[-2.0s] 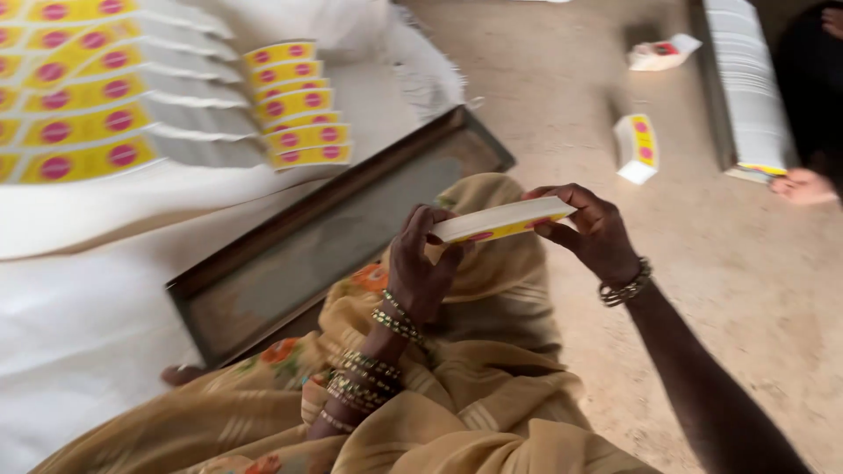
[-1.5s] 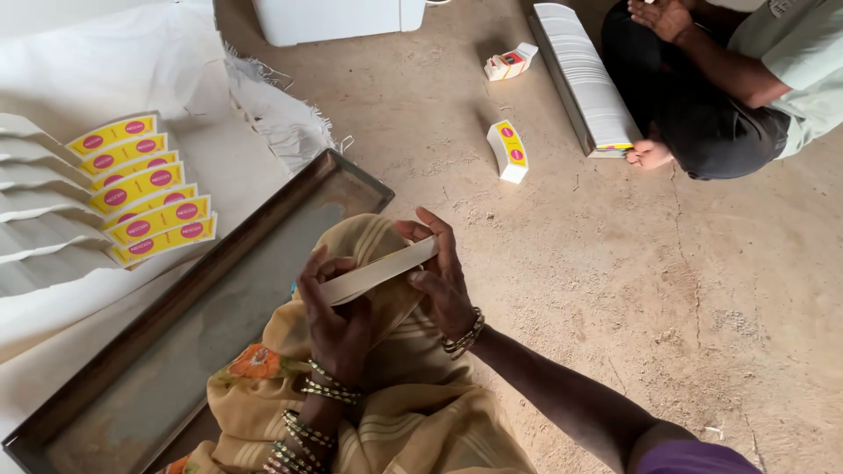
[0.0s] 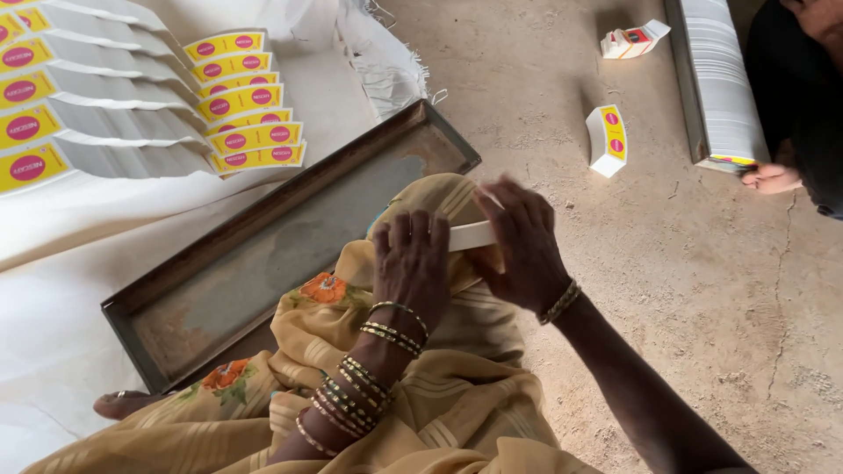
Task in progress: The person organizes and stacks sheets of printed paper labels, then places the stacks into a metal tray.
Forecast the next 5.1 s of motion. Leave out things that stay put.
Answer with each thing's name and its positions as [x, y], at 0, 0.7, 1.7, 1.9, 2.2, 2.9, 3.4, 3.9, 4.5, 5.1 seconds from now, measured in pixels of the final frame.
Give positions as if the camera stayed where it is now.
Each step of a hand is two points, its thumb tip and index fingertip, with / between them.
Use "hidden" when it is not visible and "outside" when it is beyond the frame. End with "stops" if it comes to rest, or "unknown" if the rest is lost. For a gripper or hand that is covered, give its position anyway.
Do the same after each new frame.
stack of yellow and pink paper labels: [464, 237] [466, 237] [280, 332] [175, 327] [130, 300] [84, 359] hidden hidden hidden hidden
left hand: [432, 262]/[437, 220] [441, 258]/[436, 227] [377, 249]/[355, 221] [207, 247]/[106, 190] outside outside [126, 207]/[116, 207] [211, 80]/[153, 40] [204, 88]/[152, 52] [205, 92]/[152, 53]
right hand: [472, 248]/[489, 188] [493, 238]/[508, 177] [420, 251]/[415, 205] [296, 245]/[296, 213] [195, 281]/[205, 255] [132, 350]/[162, 301] [271, 119]/[290, 119] [254, 82]/[279, 90] [261, 109]/[269, 103] [261, 91]/[277, 90]

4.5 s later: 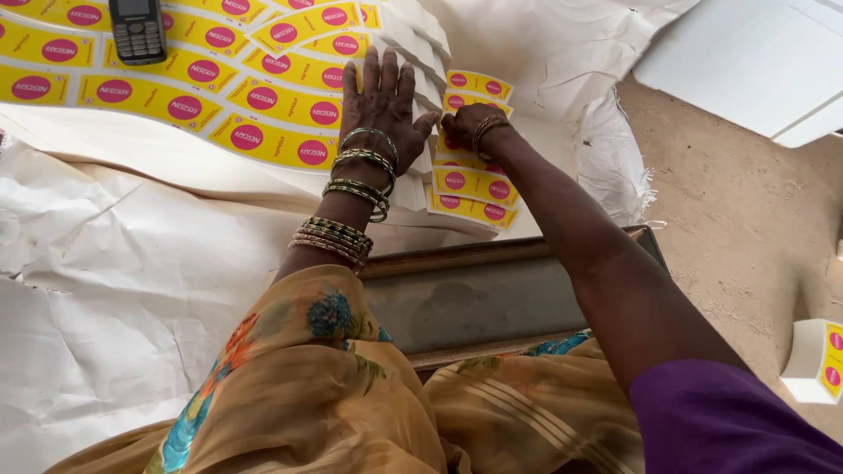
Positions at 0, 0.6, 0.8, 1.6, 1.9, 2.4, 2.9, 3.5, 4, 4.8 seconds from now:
stack of yellow and pink paper labels: [474, 178] [474, 178] [474, 178] [474, 178] [467, 191] [462, 192] [716, 124] outside outside outside
left hand: [436, 114]/[407, 63] [435, 118]/[407, 65] [433, 114]/[404, 64] [423, 120]/[395, 68] [476, 254]/[476, 218] [468, 235]/[458, 196] [486, 257]/[468, 210] [478, 343]/[476, 319] [451, 325]/[459, 328] [598, 428]/[587, 345]
right hand: [449, 135]/[457, 131] [457, 118]/[470, 122] [455, 114]/[466, 124] [446, 134]/[458, 143] [462, 181]/[476, 155] [461, 181]/[477, 152] [693, 111]/[701, 113] [505, 348]/[514, 326] [591, 350]/[569, 306] [652, 434]/[681, 395]

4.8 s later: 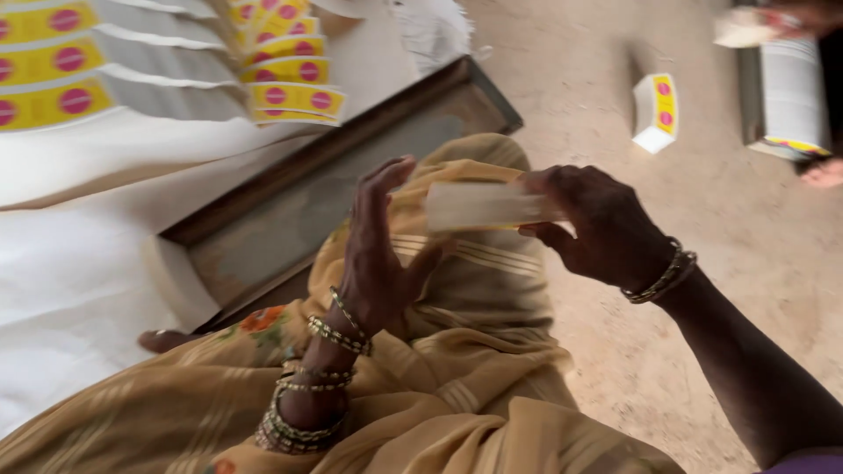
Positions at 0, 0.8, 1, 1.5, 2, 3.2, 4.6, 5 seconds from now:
stack of yellow and pink paper labels: [490, 208] [493, 206] [501, 188] [486, 191] [481, 212] [499, 195] [162, 297] [164, 297]
left hand: [453, 236]/[411, 165] [461, 236]/[442, 204] [476, 214]/[449, 179] [472, 220]/[427, 149] [455, 224]/[459, 174] [516, 220]/[485, 172] outside [114, 288]/[104, 266]
right hand: [522, 232]/[528, 186] [524, 228]/[531, 161] [535, 204]/[563, 130] [599, 169]/[540, 132] [496, 244]/[496, 166] [521, 226]/[529, 177] [158, 316]/[196, 268] [194, 355]/[187, 266]

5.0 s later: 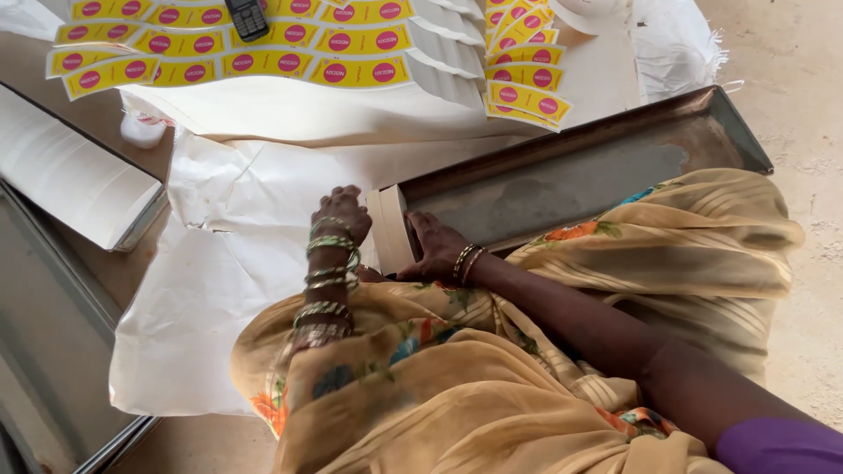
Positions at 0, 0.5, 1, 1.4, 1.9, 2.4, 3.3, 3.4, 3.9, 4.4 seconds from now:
stack of yellow and pink paper labels: [396, 228] [402, 226] [407, 228] [407, 228] [405, 226] [414, 199] [414, 199] hidden hidden hidden
left hand: [363, 212]/[357, 196] [376, 214]/[377, 191] [387, 221]/[385, 187] [383, 221]/[381, 187] [385, 214]/[374, 181] [469, 27]/outside [478, 42]/[444, 1] [478, 45]/[445, 2] stops
right hand: [400, 280]/[409, 211] [400, 263]/[413, 204] [400, 200]/[401, 171] [398, 204]/[401, 181] [398, 207]/[405, 167] [584, 59]/[594, 40] [541, 62]/[510, 35] [545, 60]/[510, 25] [533, 60]/[512, 25] [530, 61]/[508, 29]

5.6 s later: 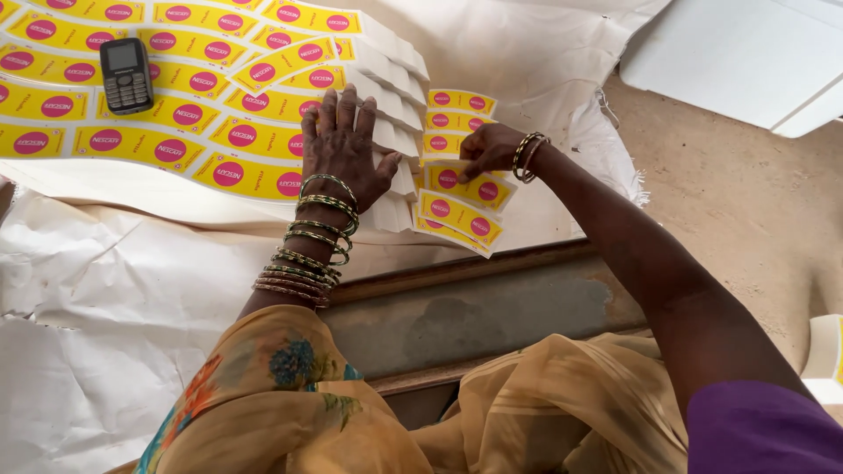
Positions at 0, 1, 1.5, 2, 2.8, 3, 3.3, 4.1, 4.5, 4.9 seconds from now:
stack of yellow and pink paper labels: [462, 208] [462, 197] [461, 192] [443, 198] [458, 214] [455, 217] [447, 219] [448, 248] [475, 294] [426, 311]
left hand: [396, 159]/[368, 99] [393, 153]/[366, 93] [396, 152]/[366, 90] [394, 153]/[365, 92] [389, 148]/[360, 90] [386, 150]/[356, 89] [386, 149]/[354, 88] [390, 149]/[360, 88] [391, 137]/[358, 88] [426, 313]/[410, 253]
right hand: [462, 182]/[467, 163] [441, 199]/[452, 185] [444, 189]/[451, 183] [444, 184]/[456, 169] [442, 209]/[454, 194] [430, 216]/[447, 189] [427, 217]/[448, 205] [428, 234]/[437, 219] [469, 282]/[493, 248] [429, 296]/[419, 261]

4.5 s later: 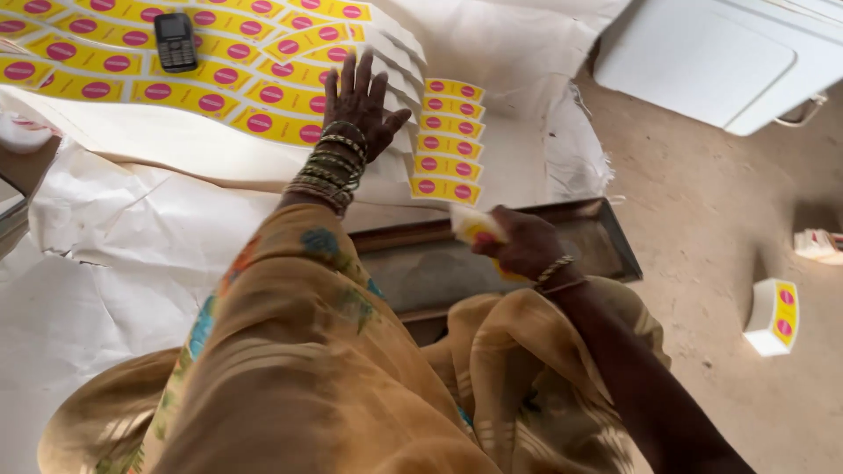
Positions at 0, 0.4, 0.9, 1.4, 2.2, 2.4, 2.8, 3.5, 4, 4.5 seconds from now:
stack of yellow and pink paper labels: [485, 237] [432, 256] [441, 254] [433, 261] [409, 260] [432, 247] [588, 296] [607, 312] [600, 312] [633, 314]
left hand: [409, 114]/[381, 72] [433, 275]/[420, 221] [430, 277]/[410, 256] [403, 286]/[402, 253] [398, 284]/[385, 253] [421, 272]/[400, 243] [572, 316]/[553, 274] [564, 330]/[558, 286] [564, 329]/[566, 286] [604, 330]/[592, 262]
right hand: [474, 240]/[495, 213] [436, 261]/[428, 228] [461, 266]/[457, 229] [462, 272]/[444, 217] [425, 272]/[415, 233] [449, 260]/[452, 227] [620, 319]/[639, 271] [664, 342]/[693, 259] [625, 341]/[637, 295] [698, 331]/[699, 291]

